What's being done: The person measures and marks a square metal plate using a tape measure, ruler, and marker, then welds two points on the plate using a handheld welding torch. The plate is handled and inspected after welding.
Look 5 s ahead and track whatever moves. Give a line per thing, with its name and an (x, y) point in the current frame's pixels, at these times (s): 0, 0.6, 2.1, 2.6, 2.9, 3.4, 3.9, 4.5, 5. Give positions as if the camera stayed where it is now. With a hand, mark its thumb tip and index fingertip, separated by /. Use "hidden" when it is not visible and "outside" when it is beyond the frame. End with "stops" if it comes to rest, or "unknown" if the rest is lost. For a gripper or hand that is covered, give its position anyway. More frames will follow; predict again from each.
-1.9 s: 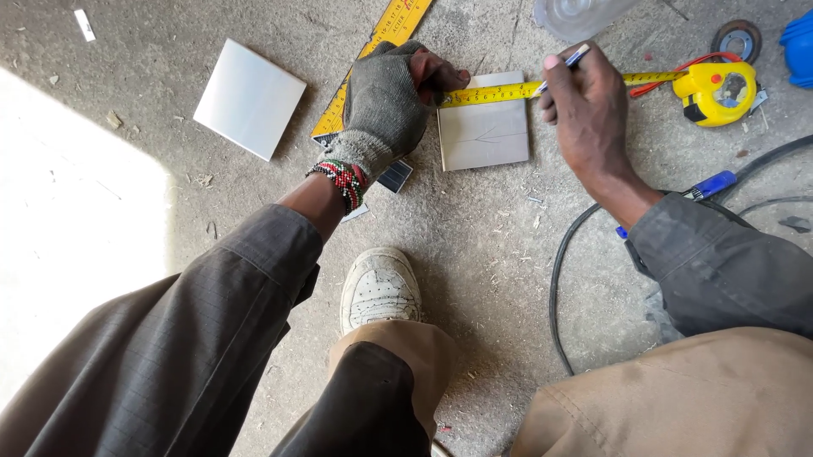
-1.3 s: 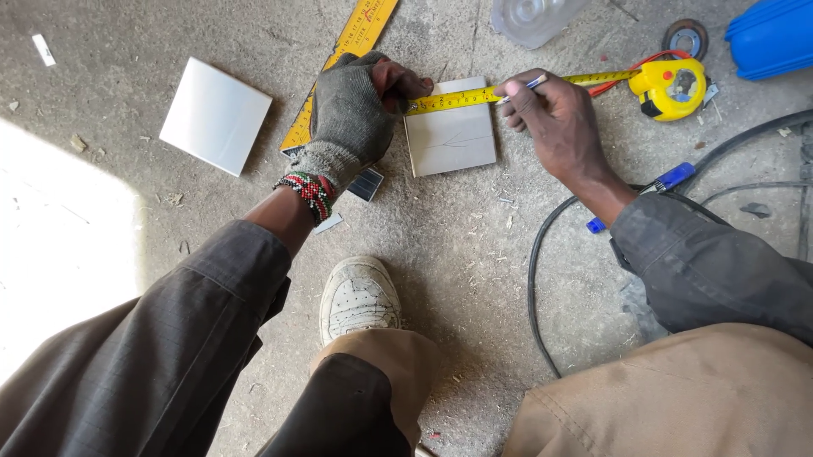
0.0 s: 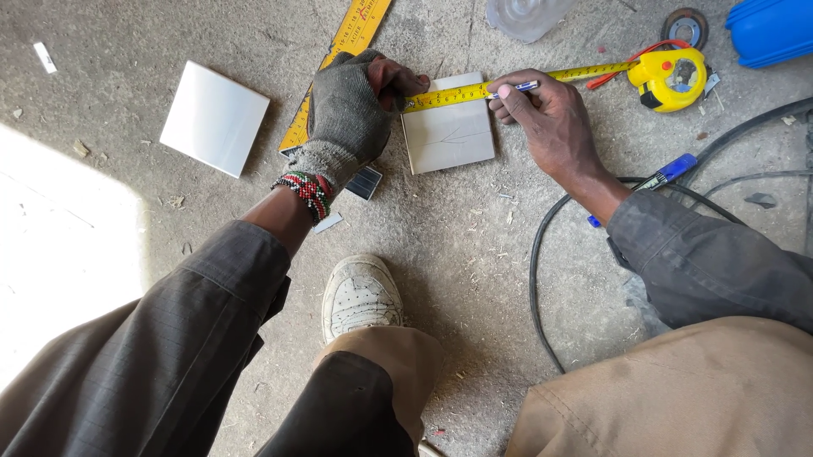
small blue and white pen: (518, 88) (520, 88) (520, 86) (543, 66) (522, 73) stops
left hand: (377, 105)/(417, 89) (391, 87)/(418, 91) (403, 84)/(418, 92) (399, 90)/(414, 88) stops
right hand: (502, 87)/(492, 90) (502, 88)/(491, 91) (504, 82)/(494, 89) (525, 60)/(509, 56) (506, 91)/(506, 61) (505, 90)/(504, 68) stops

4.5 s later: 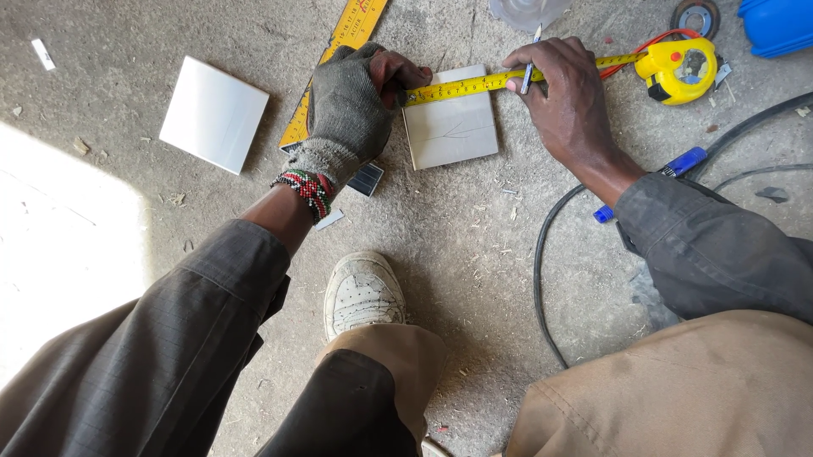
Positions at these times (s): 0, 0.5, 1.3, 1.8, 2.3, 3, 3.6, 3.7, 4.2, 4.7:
small blue and white pen: (530, 69) (529, 69) (530, 70) (557, 62) (549, 68) (503, 95) (466, 95) (464, 95) (460, 96) (465, 105)
left hand: (399, 84)/(419, 80) (398, 85)/(418, 82) (395, 91)/(419, 82) (394, 92)/(421, 83) (389, 92)/(419, 86) (396, 95)/(422, 83) (389, 97)/(419, 84) (399, 90)/(419, 82) (397, 93)/(418, 80) (391, 99)/(418, 81)
right hand: (510, 81)/(508, 64) (508, 82)/(510, 64) (509, 76)/(507, 60) (541, 55)/(523, 51) (522, 89)/(525, 54) (486, 95)/(478, 93) (450, 95)/(444, 94) (449, 96)/(441, 95) (450, 98)/(437, 93) (448, 109)/(445, 107)

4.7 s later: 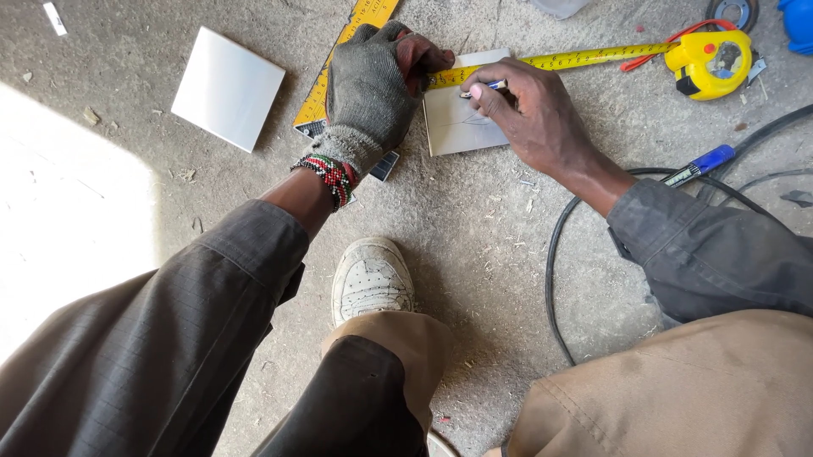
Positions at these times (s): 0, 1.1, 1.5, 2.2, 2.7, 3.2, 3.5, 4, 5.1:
small blue and white pen: (489, 88) (496, 84) (540, 9) (525, 65) (479, 78) stops
right hand: (471, 91)/(467, 90) (482, 83)/(474, 84) (523, 60)/(525, 29) (499, 61)/(485, 59) (463, 87)/(458, 78) stops

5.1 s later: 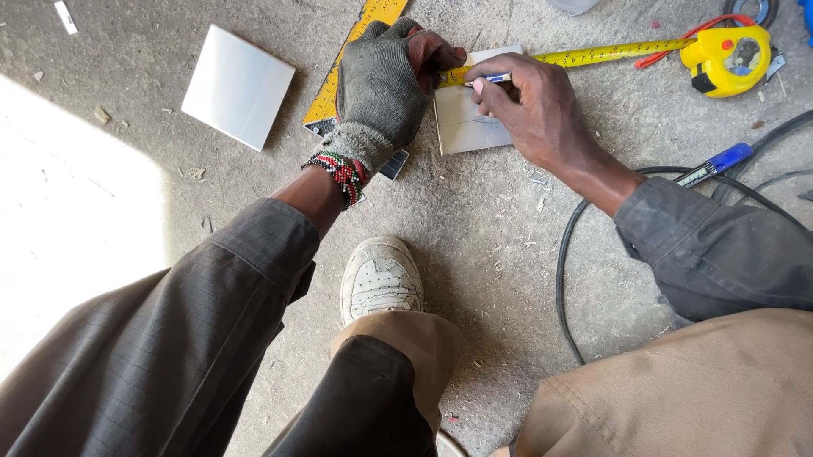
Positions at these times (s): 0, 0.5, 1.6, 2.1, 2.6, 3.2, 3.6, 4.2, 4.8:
small blue and white pen: (492, 79) (494, 77) (494, 75) (520, 59) (543, 24) stops
right hand: (476, 84)/(470, 78) (479, 83)/(470, 78) (480, 84)/(471, 78) (495, 59)/(497, 63) (532, 56)/(532, 49) stops

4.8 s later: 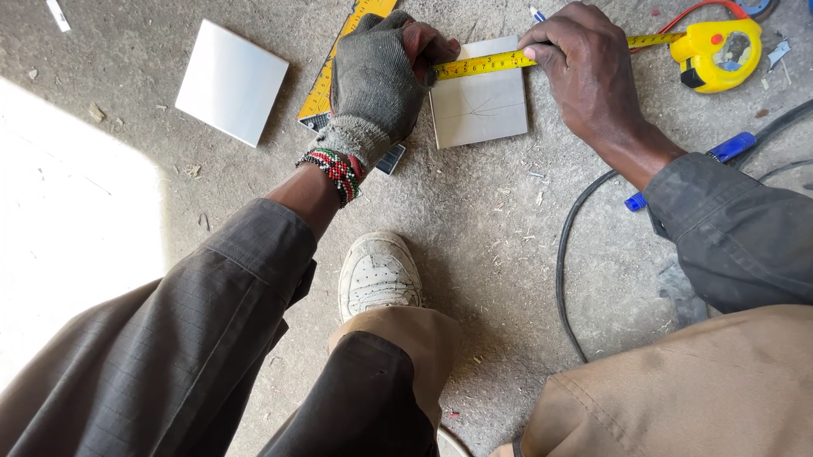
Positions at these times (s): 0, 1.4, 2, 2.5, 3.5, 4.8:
small blue and white pen: (537, 15) (508, 65) (513, 61) (522, 60) (526, 58) (513, 67)
right hand: (524, 47)/(525, 42) (491, 70)/(481, 67) (493, 63)/(489, 64) (503, 58)/(502, 63) (506, 57)/(502, 62) (492, 65)/(494, 70)

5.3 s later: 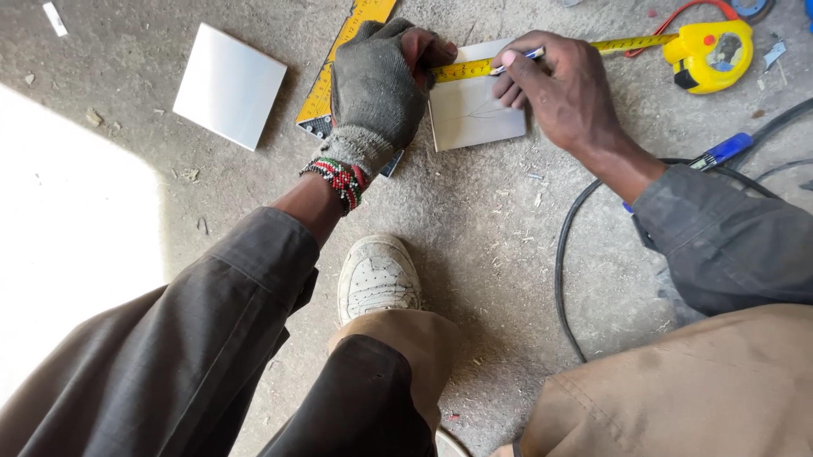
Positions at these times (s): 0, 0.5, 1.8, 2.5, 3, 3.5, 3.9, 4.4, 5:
yellow tape measure: (709, 56) (716, 57) (699, 45) (671, 52) (675, 68) stops
small blue and white pen: (523, 58) (521, 62) hidden hidden (561, 29) (424, 91) (491, 17) (527, 92) (558, 56)
square metal plate with scribed lines: (476, 95) (476, 95) (476, 95) (476, 95) (476, 95) (476, 95) (474, 95) (456, 111) (462, 124)
yellow try square ruler with black handle: (356, 24) (356, 24) (356, 24) (356, 24) (356, 24) (348, 61) (356, 69) (413, 75) (421, 108)
left hand: (421, 66)/(447, 54) (413, 68)/(450, 55) (425, 61)/(450, 54) (431, 15)/outside (284, 42)/(298, 9) (364, 135)/(318, 41) (360, 115)/(340, 82) (393, 126)/(397, 83) (382, 125)/(399, 123)
right hand: (502, 56)/(496, 64) (497, 65)/(493, 70) (640, 32)/outside (632, 76)/(702, 21) (544, 88)/(545, 42) (419, 148)/(409, 104) (484, 116)/(478, 37) (507, 108)/(501, 86) (526, 67)/(534, 62)

